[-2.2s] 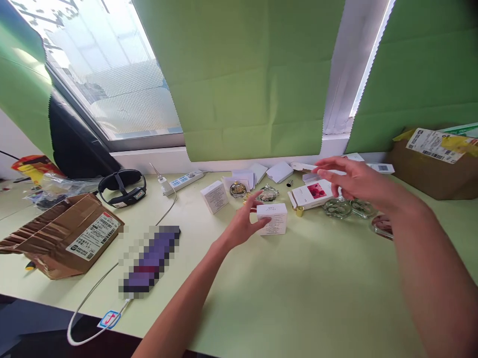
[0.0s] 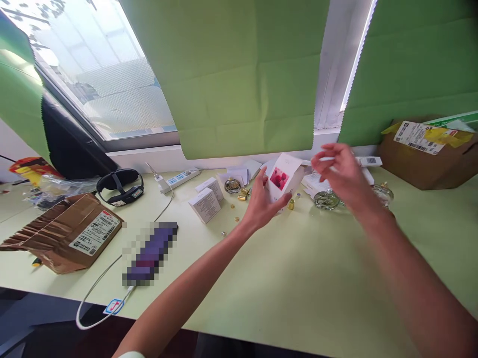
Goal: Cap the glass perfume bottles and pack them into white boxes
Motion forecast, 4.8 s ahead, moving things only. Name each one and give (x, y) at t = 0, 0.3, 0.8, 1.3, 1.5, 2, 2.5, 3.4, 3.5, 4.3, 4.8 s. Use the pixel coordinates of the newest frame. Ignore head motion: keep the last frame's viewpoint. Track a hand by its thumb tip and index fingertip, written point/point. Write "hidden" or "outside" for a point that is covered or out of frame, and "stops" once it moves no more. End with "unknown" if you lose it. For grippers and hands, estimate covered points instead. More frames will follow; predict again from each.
white box with red flower picture: (282, 178) (281, 218) (294, 211) (294, 211) (294, 211) (294, 212) (295, 211) (294, 212) (295, 212) (295, 214) (294, 218)
left hand: (292, 195)/(268, 167) (285, 237)/(268, 203) (276, 230)/(262, 201) (271, 222)/(262, 203) (271, 223)/(264, 204) (272, 224)/(266, 207) (273, 224)/(268, 208) (273, 227)/(267, 208) (274, 227)/(268, 208) (276, 233)/(270, 211) (277, 234)/(275, 214)
right hand: (313, 164)/(319, 150) (284, 229)/(277, 212) (300, 216)/(292, 204) (301, 214)/(295, 204) (300, 215)/(293, 201) (300, 215)/(293, 202) (301, 216)/(293, 204) (298, 217)/(291, 205) (298, 216)/(292, 206) (295, 221)/(289, 209) (303, 216)/(289, 207)

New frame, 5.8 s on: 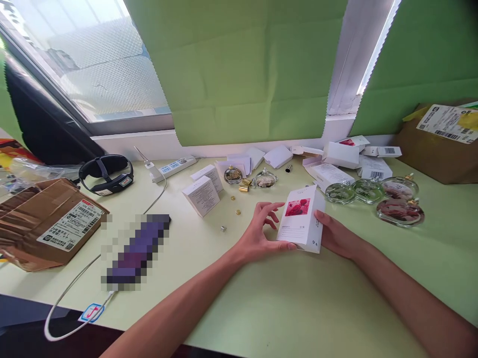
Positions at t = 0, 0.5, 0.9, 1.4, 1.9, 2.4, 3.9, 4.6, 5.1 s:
white box with red flower picture: (301, 218) (283, 218) (280, 220) (271, 212) (270, 213) (270, 213) (270, 213) (271, 213) (273, 215)
white cardboard box liner: (226, 168) (226, 168) (226, 168) (226, 168) (230, 164) (233, 160) (299, 202) (311, 188) (320, 183)
left hand: (295, 250)/(286, 205) (292, 240)/(282, 200) (284, 230)/(283, 207) (286, 237)/(287, 214) (243, 164)/(247, 148) (240, 155)/(247, 136) (285, 217)/(262, 184) (272, 212)/(258, 186) (274, 216)/(266, 189)
right hand: (313, 207)/(292, 210) (295, 219)/(282, 215) (311, 202)/(309, 201) (310, 203)/(309, 201) (304, 208)/(301, 207) (304, 207)/(301, 206) (304, 213)/(306, 189) (318, 200)/(318, 181) (324, 194)/(321, 183)

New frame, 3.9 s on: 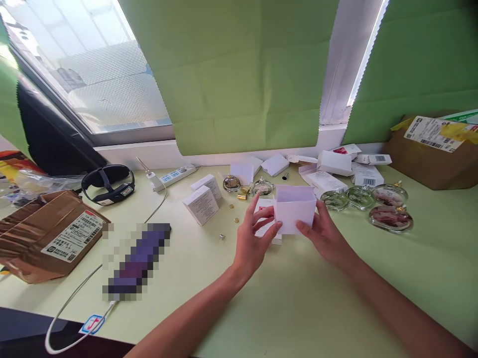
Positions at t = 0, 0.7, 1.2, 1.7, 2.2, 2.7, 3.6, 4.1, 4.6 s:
white box with red flower picture: (267, 223) (269, 221) (271, 223) (282, 221) (278, 215) (289, 247) (292, 237) stops
white cardboard box liner: (294, 210) (305, 197) (313, 192) (330, 182) (327, 186) (312, 198) (321, 197) (312, 202) (304, 206)
left hand: (281, 225)/(259, 194) (269, 219)/(255, 194) (271, 224)/(264, 197) (276, 227)/(268, 198) (261, 211)/(274, 207) (280, 223)/(270, 201) (279, 227)/(273, 196) (280, 230)/(274, 197) (284, 232)/(275, 199)
right hand: (299, 221)/(300, 197) (312, 208)/(312, 190) (317, 202)/(315, 191) (334, 195)/(331, 184) (331, 203)/(326, 188) (313, 216)/(312, 202) (320, 216)/(320, 199) unknown

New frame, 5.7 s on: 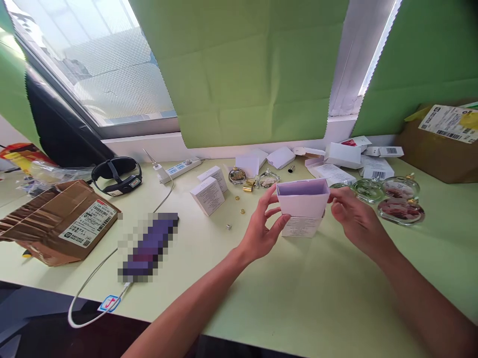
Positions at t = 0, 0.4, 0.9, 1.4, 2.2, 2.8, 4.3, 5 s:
white box with red flower picture: (301, 224) (301, 224) (301, 221) (299, 223) (298, 221) (292, 214) (286, 207) (287, 208)
white cardboard box liner: (302, 198) (307, 200) (301, 211) (300, 215) (299, 215) (291, 197) (286, 198) (287, 201)
left hand: (288, 218)/(276, 185) (288, 217)/(275, 184) (292, 223)/(279, 187) (286, 218)/(283, 192) (284, 215)/(286, 194) (287, 213)/(270, 186) (279, 212)/(269, 192) (280, 212)/(274, 192)
right hand: (326, 205)/(316, 199) (321, 209)/(317, 204) (315, 220)/(313, 218) (308, 224)/(302, 214) (305, 218)/(303, 203) (300, 196)/(301, 185) (292, 188)/(290, 194) (289, 193)/(296, 203)

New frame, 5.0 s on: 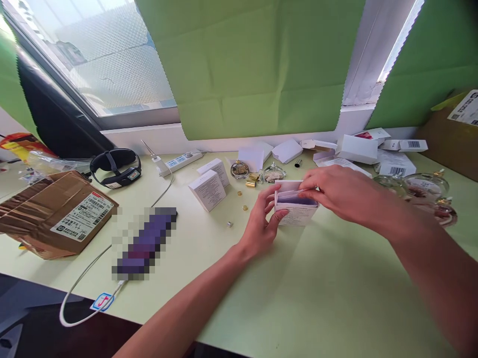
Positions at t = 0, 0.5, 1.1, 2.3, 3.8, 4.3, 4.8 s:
white box with red flower picture: (296, 206) (295, 205) (299, 204) (290, 202) (286, 196) (285, 196) (285, 164)
white cardboard box liner: (296, 198) (294, 197) (292, 197) (290, 191) (287, 185) (285, 184) (285, 150)
round pink glass perfume bottle: (436, 213) (436, 213) (436, 213) (436, 213) (436, 213) (443, 214) (413, 222)
left hand: (288, 211)/(281, 188) (288, 210)/(280, 187) (288, 209)/(279, 190) (280, 202)/(270, 184) (277, 201)/(259, 172) (279, 202)/(261, 172) (275, 173)/(256, 140)

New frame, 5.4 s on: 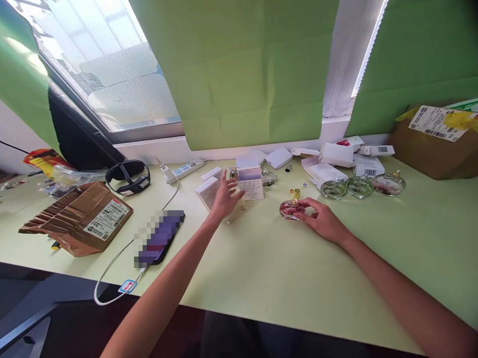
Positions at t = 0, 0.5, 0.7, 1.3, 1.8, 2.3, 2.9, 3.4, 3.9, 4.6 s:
small gold spray cap: hidden hidden (293, 202) (302, 205) (309, 203) (309, 201) (308, 202) (300, 207) stops
left hand: (243, 192)/(230, 173) (245, 207)/(244, 192) (258, 204)/(253, 184) (300, 214)/(299, 182) (290, 215)/(281, 189) (295, 224)/(288, 196) (301, 231)/(293, 199) (302, 232)/(295, 199) (299, 227)/(294, 199) (296, 221)/(293, 198)
right hand: (294, 213)/(294, 207) (294, 215)/(293, 205) (306, 205)/(305, 196) (303, 209)/(296, 201) (311, 203)/(305, 200) (310, 207)/(308, 198) (307, 207)/(308, 199) (302, 211)/(299, 207) stops

